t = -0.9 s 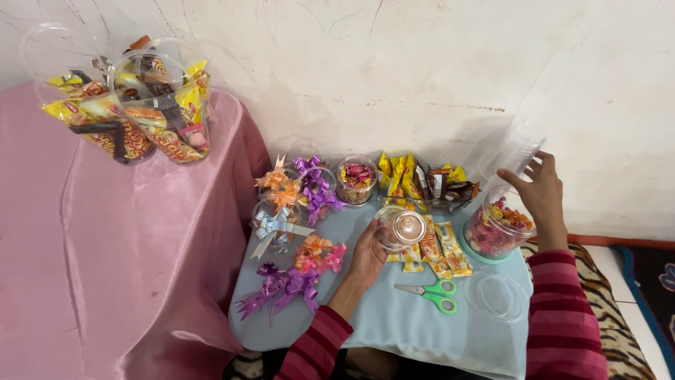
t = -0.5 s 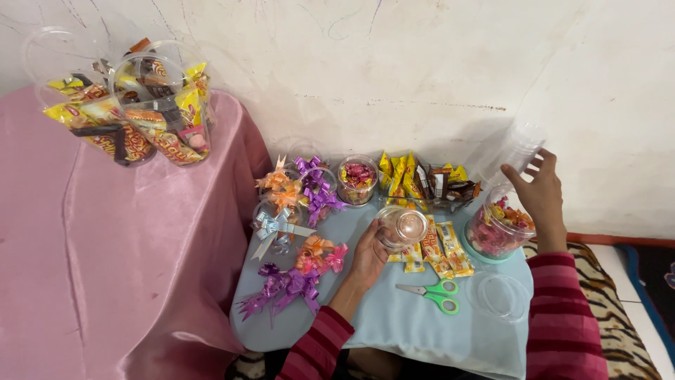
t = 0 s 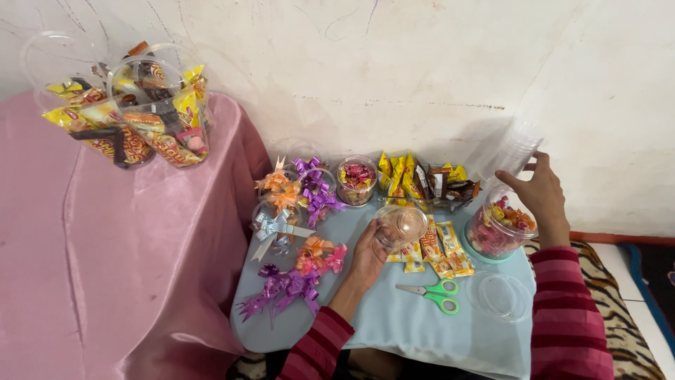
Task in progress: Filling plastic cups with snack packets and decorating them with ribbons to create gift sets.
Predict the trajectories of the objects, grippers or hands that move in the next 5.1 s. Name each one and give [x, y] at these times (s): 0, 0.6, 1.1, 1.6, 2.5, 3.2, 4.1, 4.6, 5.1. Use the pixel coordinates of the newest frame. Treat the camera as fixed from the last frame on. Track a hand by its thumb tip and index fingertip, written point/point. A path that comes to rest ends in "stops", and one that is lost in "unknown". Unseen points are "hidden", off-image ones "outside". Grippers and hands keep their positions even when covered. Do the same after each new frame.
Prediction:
clear plastic cup: [402, 227] [402, 227] [406, 224] [392, 222] [399, 236] [401, 239] [381, 219] [379, 215] [376, 214]
left hand: [373, 223]/[381, 222] [373, 222]/[381, 222] [372, 223]/[383, 224] [387, 235]/[350, 203] [400, 240]/[384, 203] [396, 238]/[381, 208] [394, 231]/[373, 210] [393, 230]/[381, 220] [393, 234]/[386, 229]
right hand: [497, 174]/[534, 155] [497, 167]/[533, 157] [513, 178]/[536, 162] [393, 249]/[403, 215] [414, 239]/[415, 232] [417, 236]/[418, 220] [404, 240]/[404, 238] [403, 238]/[405, 233] [403, 239]/[399, 235]

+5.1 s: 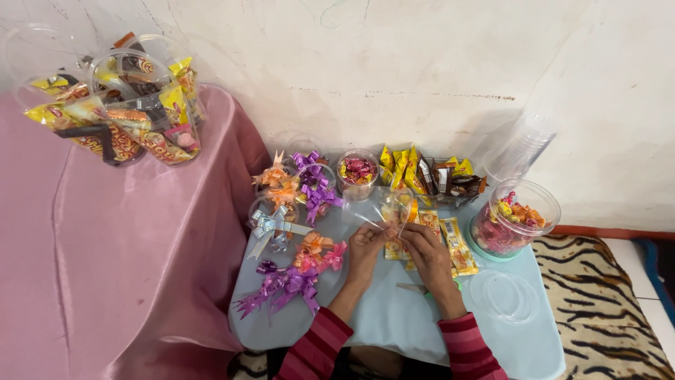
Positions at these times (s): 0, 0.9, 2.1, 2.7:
left hand: [393, 231]/[387, 226] [399, 234]/[397, 233] [403, 241]/[401, 233] [399, 236]/[393, 234]
right hand: [404, 237]/[400, 233] [394, 245]/[398, 222] [402, 248]/[402, 242] [406, 245]/[405, 219]

